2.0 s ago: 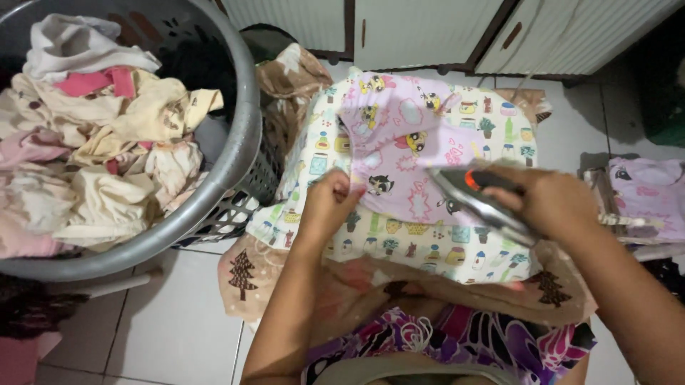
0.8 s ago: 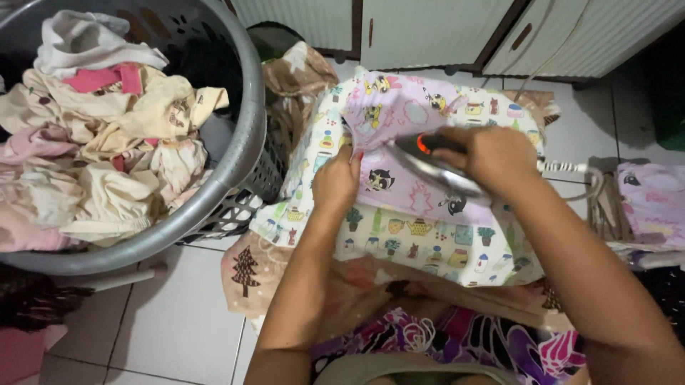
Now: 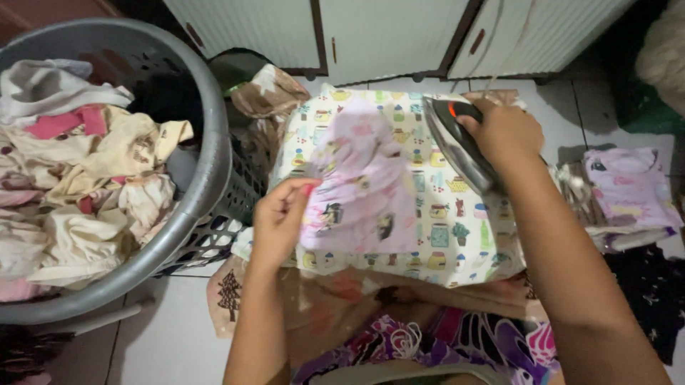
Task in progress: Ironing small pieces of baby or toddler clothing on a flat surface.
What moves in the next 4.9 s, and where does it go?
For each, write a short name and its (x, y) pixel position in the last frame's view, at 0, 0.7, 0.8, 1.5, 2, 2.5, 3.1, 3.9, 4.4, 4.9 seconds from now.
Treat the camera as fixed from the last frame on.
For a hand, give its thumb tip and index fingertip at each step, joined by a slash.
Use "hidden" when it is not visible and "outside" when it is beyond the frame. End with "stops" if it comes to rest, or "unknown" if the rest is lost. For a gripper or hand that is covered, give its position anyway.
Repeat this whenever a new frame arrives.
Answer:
black and silver clothes iron: (462, 139) (461, 135) (461, 135) (399, 193) (367, 198) (364, 214) (427, 164) (544, 192) (553, 188) (553, 188)
pink cartoon-print shorts: (359, 184) (388, 232) (383, 233) (349, 208) (344, 210) (339, 208) (346, 202) (360, 202) (406, 205) (422, 205)
left hand: (309, 192)/(321, 183) (276, 199)/(270, 210) (272, 159)/(268, 175) (305, 152)/(295, 156) (297, 151)/(292, 151) (299, 150)/(294, 147) (304, 158)/(294, 163) (309, 193)/(301, 195) (390, 203)/(370, 203) (371, 168)/(361, 172)
right hand: (461, 123)/(477, 105) (509, 186)/(499, 175) (503, 155)/(496, 149) (422, 180)/(439, 169) (378, 184)/(394, 166) (379, 207)/(398, 190) (433, 160)/(455, 147) (537, 201)/(555, 186) (538, 213)/(547, 215) (488, 201)/(493, 179)

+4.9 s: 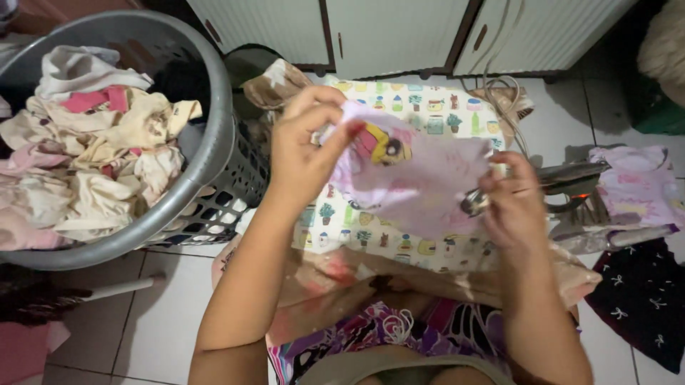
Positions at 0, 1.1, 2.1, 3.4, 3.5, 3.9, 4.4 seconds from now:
pink cartoon-print shorts: (412, 176) (395, 161) (568, 225) (648, 186) (647, 185) (663, 187) (663, 187)
left hand: (360, 135)/(352, 138) (380, 212)/(394, 192) (507, 218)/(525, 190) (606, 197)/(599, 192) (611, 200)/(601, 194) outside (275, 124)/(253, 88)
right hand: (482, 181)/(487, 160) (432, 211)/(415, 201) (643, 265)/(642, 248) outside outside outside (407, 72)/(402, 65)

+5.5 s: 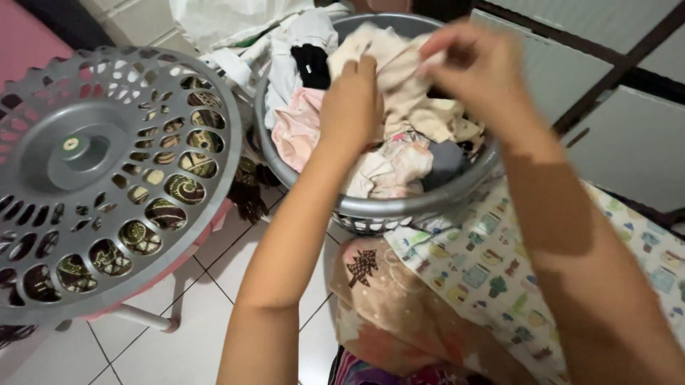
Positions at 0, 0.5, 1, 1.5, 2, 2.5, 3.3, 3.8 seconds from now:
cream cherry-print shirt: (380, 66) (571, 129) outside (615, 290) (603, 288) (603, 289) (578, 268) (585, 282)
clear spray bottle with purple nozzle: outside outside outside outside outside outside (661, 384) outside

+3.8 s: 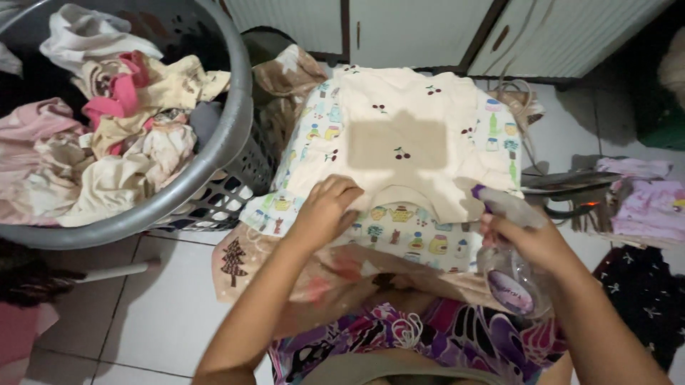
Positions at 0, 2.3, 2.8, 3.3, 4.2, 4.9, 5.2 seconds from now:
cream cherry-print shirt: (401, 144) (467, 88) (491, 95) (428, 31) (372, 129) (375, 131) (369, 135)
clear spray bottle with purple nozzle: (508, 251) (633, 246) (629, 236) stops
left hand: (356, 207)/(360, 190) outside/(518, 12) outside/(563, 14) unknown
right hand: (488, 218)/(481, 216) (605, 234)/(662, 237) (556, 225)/(577, 223) (569, 8)/outside (464, 159)/(456, 141) (479, 169)/(472, 143) (582, 215)/(595, 217)

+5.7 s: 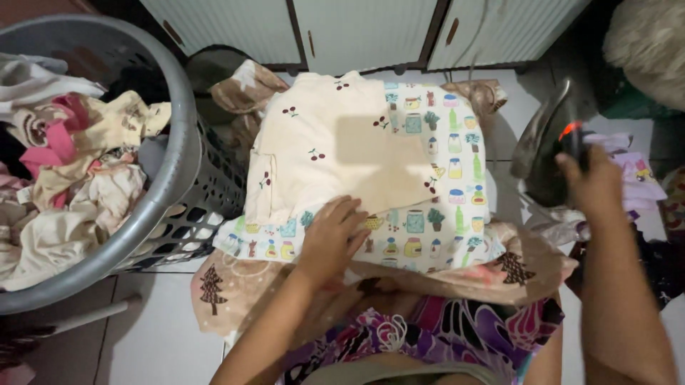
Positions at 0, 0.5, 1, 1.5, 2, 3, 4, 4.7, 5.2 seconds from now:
black and silver clothes iron: (551, 148) (420, 184) (412, 162) (417, 192) (425, 174) (457, 125) (454, 122) (392, 169) (331, 133)
cream cherry-print shirt: (332, 148) (325, 140) (334, 140) (333, 145) (332, 143) (330, 141) (366, 196) (361, 206) (352, 208)
left hand: (370, 231)/(366, 215) (388, 119)/(402, 114) (369, 170)/(363, 171) (373, 218)/(378, 206) (374, 219)/(375, 210) (354, 200)/(351, 195) (332, 127)/(322, 134) (318, 154)/(308, 147) (296, 148)/(286, 147)
right hand: (560, 160)/(581, 157) (444, 175)/(446, 153) (423, 145)/(437, 139) (428, 157)/(439, 150) (426, 139)/(440, 131) (381, 199)/(395, 162) (462, 113)/(476, 95) (413, 164)/(423, 145) (353, 130)/(367, 118)

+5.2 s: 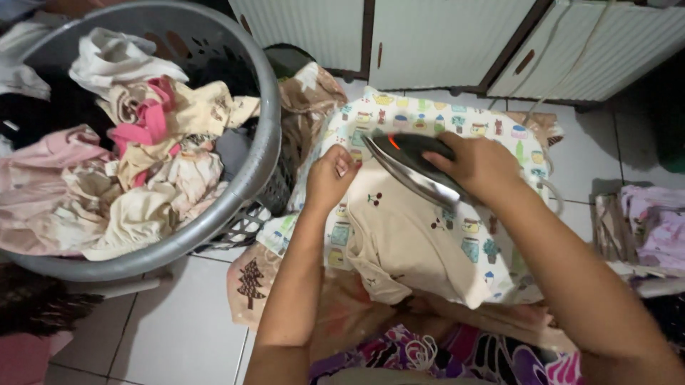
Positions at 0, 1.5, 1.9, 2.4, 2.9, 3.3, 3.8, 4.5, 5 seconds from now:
black and silver clothes iron: (417, 166) (657, 265) (657, 265) (657, 265) (657, 265) (657, 265) (657, 265) (548, 178) (532, 246)
cream cherry-print shirt: (405, 233) (447, 101) (401, 158) (378, 236) (381, 244) (397, 252) (402, 248) (397, 242) (398, 244)
left hand: (357, 166)/(347, 164) (439, 89)/(461, 86) (442, 266)/(464, 183) (334, 226)/(308, 193) (346, 277)/(347, 273) (434, 165)/(424, 154) (440, 160)/(423, 155) (423, 152)/(405, 151) (427, 163)/(414, 160)
right hand: (426, 159)/(439, 147) (478, 212)/(516, 177) (472, 179)/(525, 163) (475, 152)/(490, 123) (456, 283)/(445, 260) (447, 220)/(452, 207) (450, 206)/(463, 210) (523, 183)/(528, 156) (528, 231)/(532, 207)

